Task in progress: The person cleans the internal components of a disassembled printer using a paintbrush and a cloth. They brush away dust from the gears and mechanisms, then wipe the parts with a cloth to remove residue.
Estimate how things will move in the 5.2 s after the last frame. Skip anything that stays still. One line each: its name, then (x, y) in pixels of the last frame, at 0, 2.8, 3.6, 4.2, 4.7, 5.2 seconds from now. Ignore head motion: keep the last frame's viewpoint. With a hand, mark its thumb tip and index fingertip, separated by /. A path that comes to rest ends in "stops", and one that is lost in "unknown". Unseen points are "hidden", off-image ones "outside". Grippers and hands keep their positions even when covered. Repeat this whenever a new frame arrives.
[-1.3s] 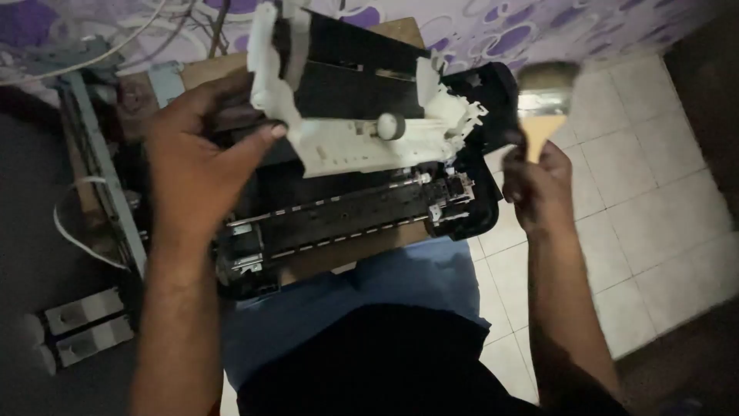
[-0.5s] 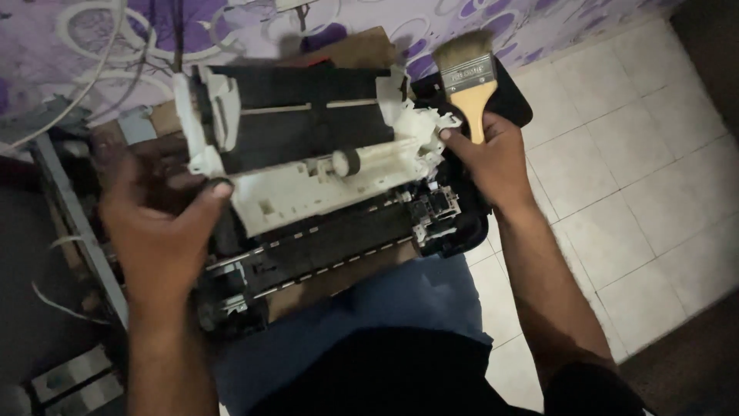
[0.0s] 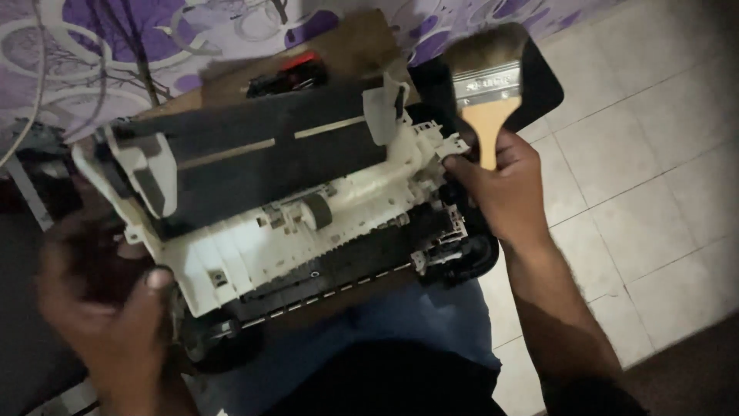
white and black printer paper feed assembly: (277, 191) (278, 224) (274, 217) (288, 214) (291, 205) (289, 207)
wooden-handled paintbrush: (488, 102) (481, 172) (472, 119) (482, 124) (456, 124) (449, 119)
right hand: (446, 162)/(453, 133) (440, 212)/(452, 185) (444, 182)/(451, 161) (444, 188)/(449, 168) (435, 187)/(442, 169) (432, 188)/(437, 171)

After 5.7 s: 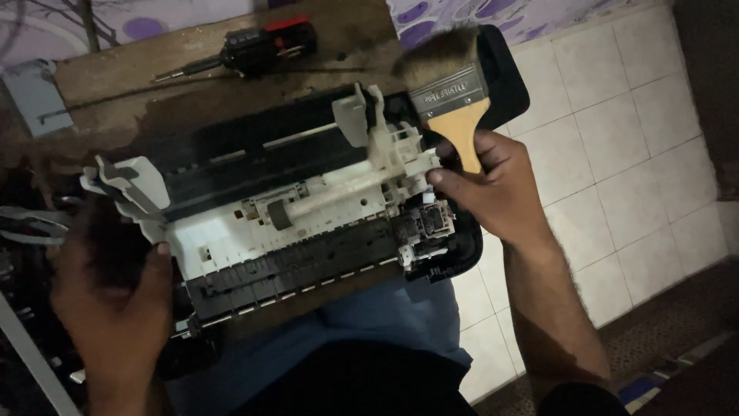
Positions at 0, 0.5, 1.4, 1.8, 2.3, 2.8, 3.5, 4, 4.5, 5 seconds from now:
wooden-handled paintbrush: (455, 109) (455, 106) (483, 123) (559, 187) (505, 191) (483, 177) (484, 186) (471, 185) (473, 190) (536, 226)
left hand: (160, 245)/(102, 194) (161, 241)/(97, 193) (165, 239)/(95, 200) (376, 266)/(375, 222) (419, 226)/(420, 209) (438, 247)/(427, 200) (440, 253)/(428, 208) (407, 279)/(403, 224) (394, 302)/(387, 254) outside/(290, 369)
right hand: (430, 171)/(436, 155) (429, 167)/(440, 160) (460, 175)/(464, 154) (506, 206)/(478, 200) (481, 217)/(480, 221) (477, 213)/(485, 222) (463, 212)/(478, 226) (458, 218)/(475, 228) (466, 221)/(478, 227) (529, 253)/(547, 277)

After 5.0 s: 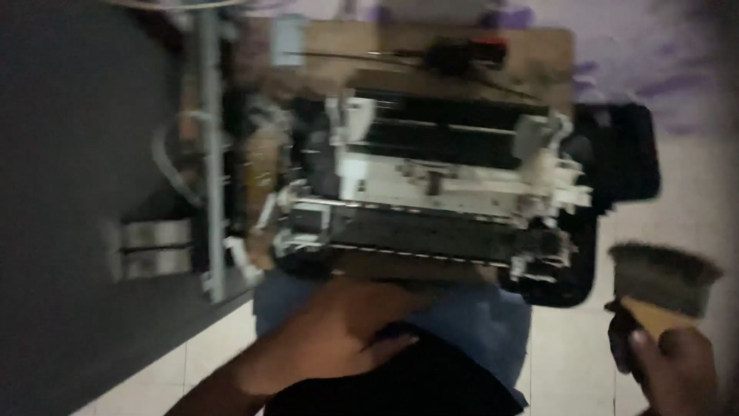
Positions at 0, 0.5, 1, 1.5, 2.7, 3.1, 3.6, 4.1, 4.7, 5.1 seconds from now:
wooden-handled paintbrush: (661, 310) (467, 269) (443, 257) (402, 224) (396, 215) stops
small flat metal bracket: (267, 210) (267, 210) (267, 210) (239, 210) (544, 292) (607, 257) (585, 244) (584, 259) (590, 271) (640, 246)
left hand: (411, 340)/(429, 304) (226, 251)/(217, 235) (255, 233)/(266, 239) (226, 235)/(221, 242) (499, 298)/(509, 286) (515, 301)/(521, 277) (529, 265)/(532, 233) (554, 270)/(541, 243) (560, 295)/(551, 270) (536, 229)/(537, 210)
right hand: (638, 334)/(649, 367) (483, 293)/(502, 292) (464, 279)/(471, 252) (429, 250)/(427, 230) (566, 297)/(570, 289) (641, 271)/(645, 264) (626, 252)/(624, 246) (623, 257)/(624, 248) (580, 271)/(594, 260) (610, 253)/(637, 244)

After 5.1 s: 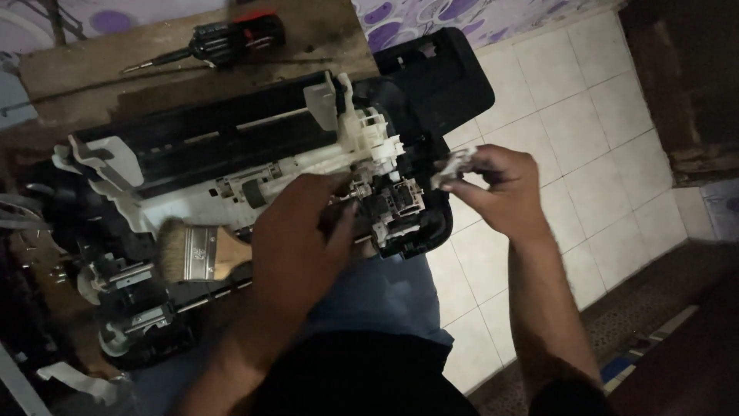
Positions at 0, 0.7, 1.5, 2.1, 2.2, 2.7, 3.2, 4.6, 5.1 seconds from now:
small flat metal bracket: (455, 165) (404, 174) (402, 174) (401, 173) (400, 172) (403, 170) (402, 169) hidden (403, 179)
left hand: (352, 201)/(347, 181) (399, 182)/(399, 162) (378, 189)/(374, 181) (374, 186)/(369, 188) (371, 187)/(367, 188) (376, 183)/(367, 190) (378, 185)/(371, 182) (347, 247)/(346, 230) (366, 229)/(361, 199)
right hand: (437, 182)/(452, 165) (410, 179)/(406, 166) (455, 185)/(462, 167) (441, 185)/(442, 167) (442, 183)/(441, 166) (438, 185)/(436, 166) (428, 196)/(425, 170) (415, 170)/(416, 175) (423, 176)/(421, 169)

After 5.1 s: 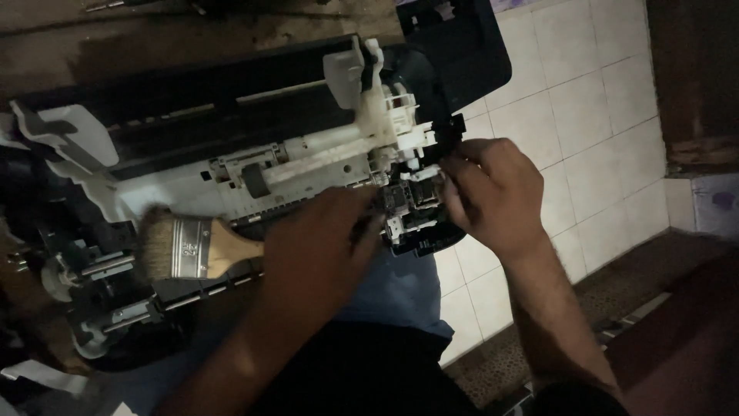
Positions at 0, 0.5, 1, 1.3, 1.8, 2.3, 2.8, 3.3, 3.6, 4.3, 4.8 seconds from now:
small flat metal bracket: (424, 173) (421, 174) (401, 171) (359, 182) (340, 205) (370, 182) (404, 170) (416, 166) (422, 164) (440, 175) (451, 180)
left hand: (382, 231)/(377, 195) (398, 199)/(397, 178) (369, 195)/(375, 178) (333, 212)/(327, 188) (311, 227)/(306, 210) (351, 206)/(344, 190) (385, 190)/(379, 174) (398, 173)/(384, 167) (396, 173)/(389, 164) (428, 201)/(441, 178) (420, 190)/(434, 150)
right hand: (447, 172)/(445, 164) (446, 179)/(447, 167) (484, 176)/(488, 168) (465, 211)/(462, 167) (427, 219)/(418, 167) (466, 223)/(457, 167) (465, 216)/(462, 171) (482, 211)/(476, 166) (479, 211)/(473, 168) (472, 208)/(484, 182) (478, 169)/(491, 158)

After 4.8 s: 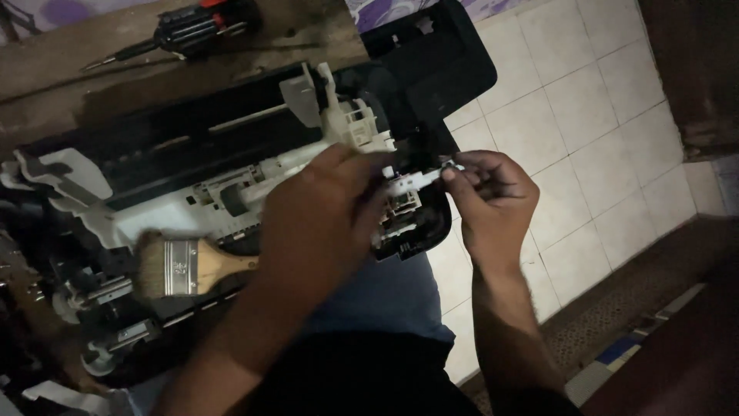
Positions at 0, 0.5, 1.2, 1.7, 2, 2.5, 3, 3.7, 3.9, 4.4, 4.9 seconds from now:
small flat metal bracket: (416, 181) (397, 172) (389, 176) (386, 177) (384, 177) (386, 176) (385, 177) (401, 173) (428, 175) (416, 219) (425, 225)
left hand: (383, 194)/(391, 154) (312, 218)/(313, 197) (316, 218)/(315, 202) (318, 221)/(321, 205) (321, 219)/(322, 202) (325, 216)/(325, 200) (322, 218)/(323, 200) (325, 217)/(326, 201) (338, 220)/(338, 200) (392, 244)/(389, 224) (417, 267)/(406, 247)
right hand: (444, 169)/(455, 157) (423, 164)/(433, 157) (413, 162)/(420, 156) (410, 165)/(422, 165) (408, 167)/(419, 167) (409, 166)/(419, 163) (407, 168)/(418, 166) (424, 170)/(432, 145) (453, 170)/(461, 159) (442, 204)/(447, 196) (441, 208)/(450, 192)

